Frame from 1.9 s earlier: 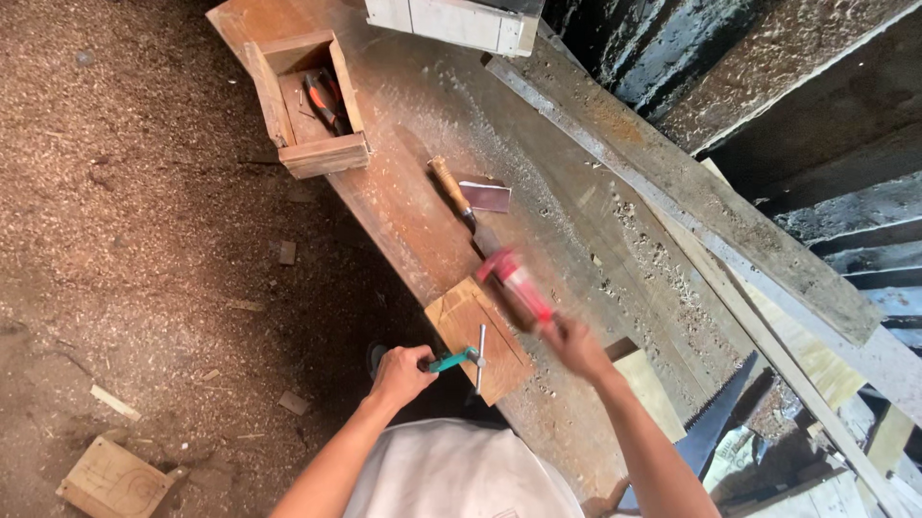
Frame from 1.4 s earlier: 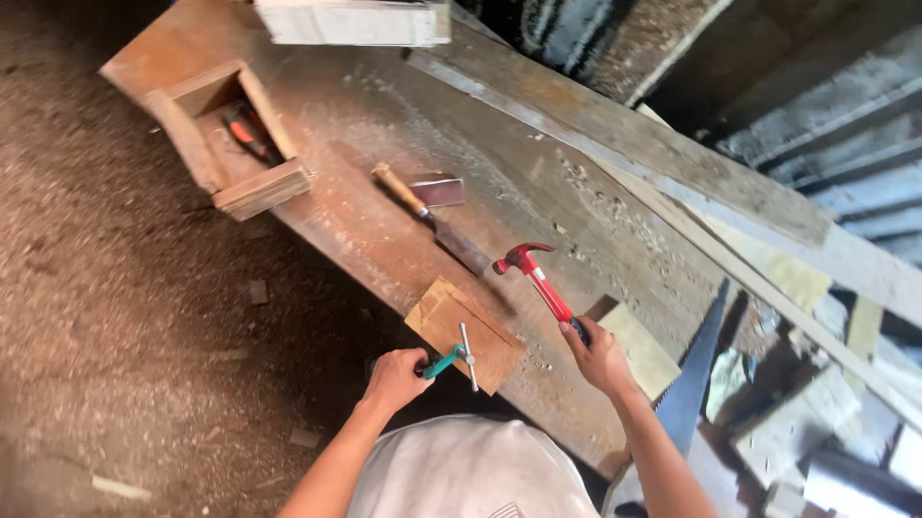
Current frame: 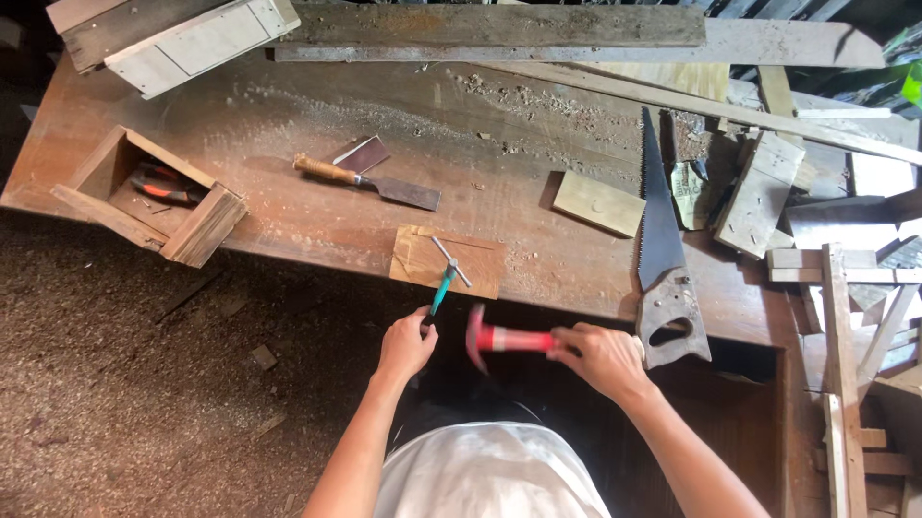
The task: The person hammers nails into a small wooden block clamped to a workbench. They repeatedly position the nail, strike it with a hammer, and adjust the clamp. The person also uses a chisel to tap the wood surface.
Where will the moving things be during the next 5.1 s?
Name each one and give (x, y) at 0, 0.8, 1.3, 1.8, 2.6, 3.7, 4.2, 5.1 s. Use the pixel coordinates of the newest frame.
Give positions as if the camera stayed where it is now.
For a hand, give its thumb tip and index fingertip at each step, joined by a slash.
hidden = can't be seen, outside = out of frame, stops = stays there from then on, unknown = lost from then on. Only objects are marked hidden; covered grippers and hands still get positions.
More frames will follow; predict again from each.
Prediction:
red claw hammer: (530, 341) (555, 249) (519, 213) (513, 197) (496, 222) stops
green C-clamp with metal T-handle: (442, 289) (439, 297) (444, 310) (451, 305) (449, 311) stops
left hand: (431, 327)/(432, 310) (430, 319)/(423, 319) (430, 331)/(428, 329) (440, 328)/(437, 319) (456, 320)/(436, 324) (378, 300)/(428, 285) (381, 295)/(418, 276) (388, 305)/(414, 287)
right hand: (548, 355)/(553, 337) (576, 275)/(578, 286) (545, 223)/(552, 245) (543, 211)/(547, 222) (520, 234)/(529, 228) (521, 237)/(530, 231) (522, 237)/(531, 232) (517, 233)/(526, 224)

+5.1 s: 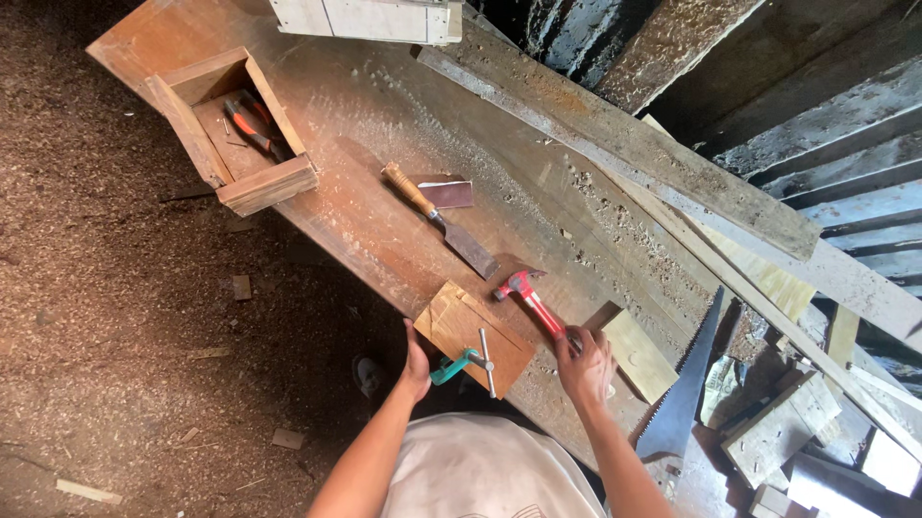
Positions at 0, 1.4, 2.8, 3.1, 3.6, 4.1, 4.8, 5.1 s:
left hand: (404, 323)/(432, 317) (470, 382)/(450, 365) (427, 330)/(449, 333) (446, 334)/(457, 331) (457, 332)/(463, 331) stops
right hand: (560, 336)/(571, 331) (463, 355)/(457, 347) (467, 360)/(459, 348) (470, 359)/(462, 345) (486, 364)/(470, 364) (489, 344)/(506, 314) (485, 361)/(477, 340) (481, 361)/(472, 343)

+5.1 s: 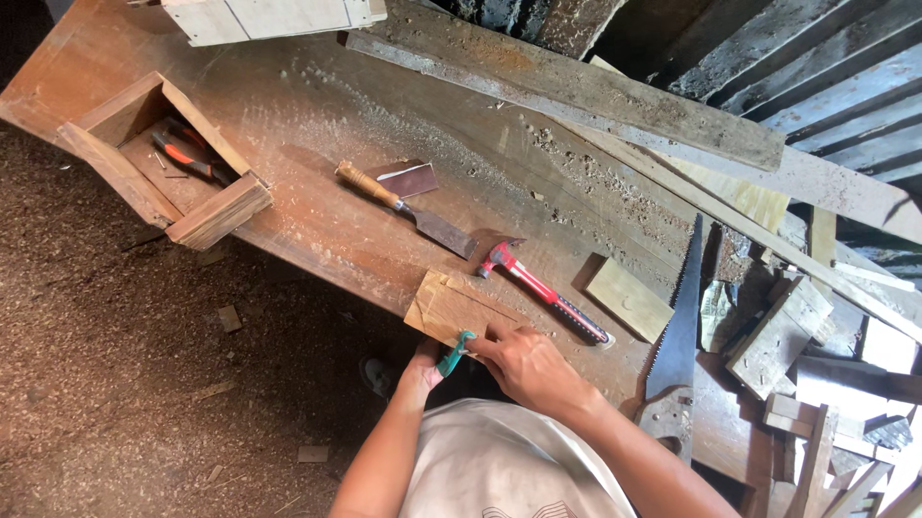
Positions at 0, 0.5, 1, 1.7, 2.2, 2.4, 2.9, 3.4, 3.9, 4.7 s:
right hand: (484, 363)/(471, 347) (490, 359)/(470, 352) (486, 369)/(484, 369) (484, 356)/(469, 323) (487, 356)/(467, 326) (490, 358)/(463, 335) (476, 356)/(468, 340) (475, 363)/(466, 354) (464, 348)/(470, 342) (487, 359)/(479, 341)

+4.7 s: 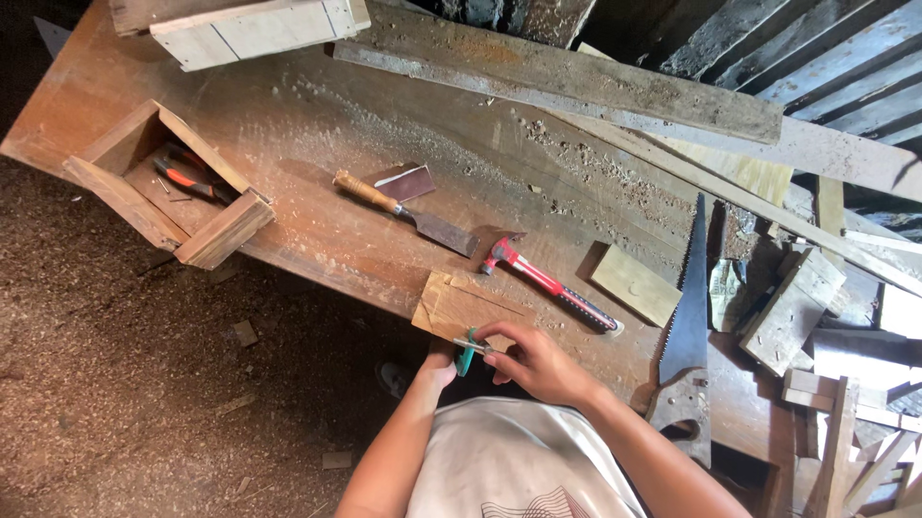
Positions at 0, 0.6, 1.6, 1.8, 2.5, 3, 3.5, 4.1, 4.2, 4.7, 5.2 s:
green C-clamp with metal T-handle: (467, 355) (467, 362) (463, 361) (450, 357) (454, 352) (452, 350) (453, 347) (454, 342) (456, 344) (457, 335) (454, 329)
left hand: (455, 315)/(465, 314) (403, 348)/(401, 347) (470, 349)/(457, 301) (461, 364)/(457, 301) (459, 349)/(455, 299) (458, 346)/(453, 300) (459, 349)/(454, 297) (466, 347)/(454, 294) (468, 346)/(454, 294) (459, 339)/(453, 292) (451, 356)/(447, 295)
right hand: (488, 357)/(479, 339) (502, 370)/(506, 361) (473, 351)/(483, 307) (442, 354)/(441, 310) (446, 331)/(440, 332) (463, 311)/(457, 305) (471, 320)/(475, 298) (457, 374)/(478, 329) (458, 375)/(480, 331) (430, 343)/(475, 337) (444, 337)/(475, 328)

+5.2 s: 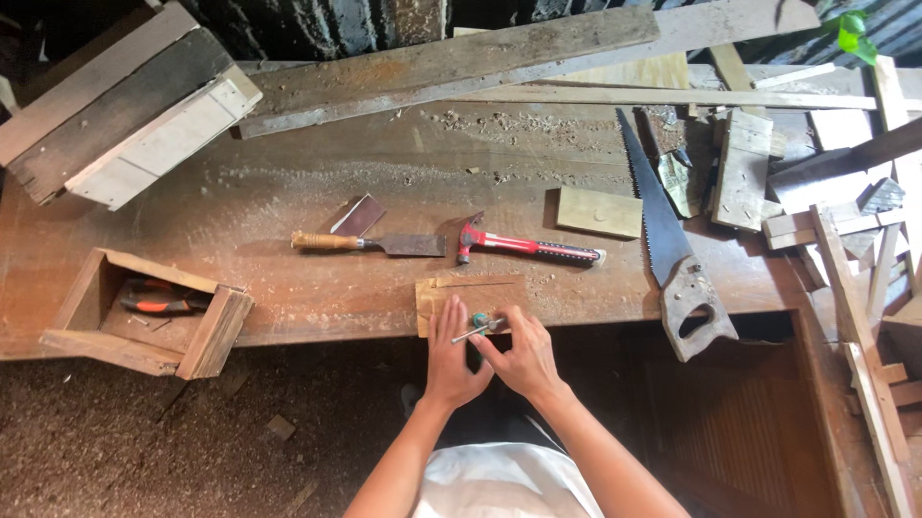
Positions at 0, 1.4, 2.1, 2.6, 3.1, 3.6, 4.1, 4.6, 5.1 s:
green C-clamp with metal T-handle: (480, 328) (480, 334) (482, 340) (484, 338) (478, 339) (474, 328) (490, 329) (497, 333) (503, 336)
left hand: (488, 354)/(459, 301) (453, 302)/(481, 318) (492, 295)/(497, 322) (495, 291)/(499, 312) (473, 308)/(491, 291) (492, 326)/(474, 300) (511, 316)/(485, 296) (509, 325)/(491, 296) (508, 323)/(486, 300)
right hand: (474, 339)/(498, 319) (467, 352)/(490, 304) (475, 352)/(483, 310) (471, 358)/(492, 305) (503, 340)/(520, 339) (504, 346)/(523, 339) (491, 327)/(517, 347) (520, 315)/(503, 328) (494, 333)/(507, 346)

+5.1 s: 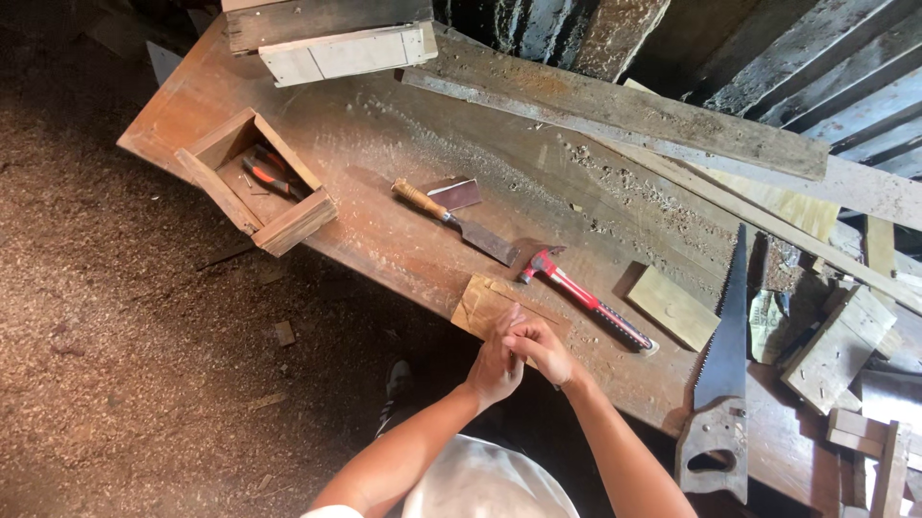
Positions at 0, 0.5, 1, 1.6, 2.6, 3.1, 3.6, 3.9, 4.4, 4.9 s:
right hand: (506, 343)/(511, 362) (496, 335)/(513, 356) (507, 324)/(512, 350) (520, 324)/(515, 345) (531, 303)/(524, 278) (515, 368)/(517, 327) (523, 368)/(527, 334) (529, 364)/(531, 328) stops

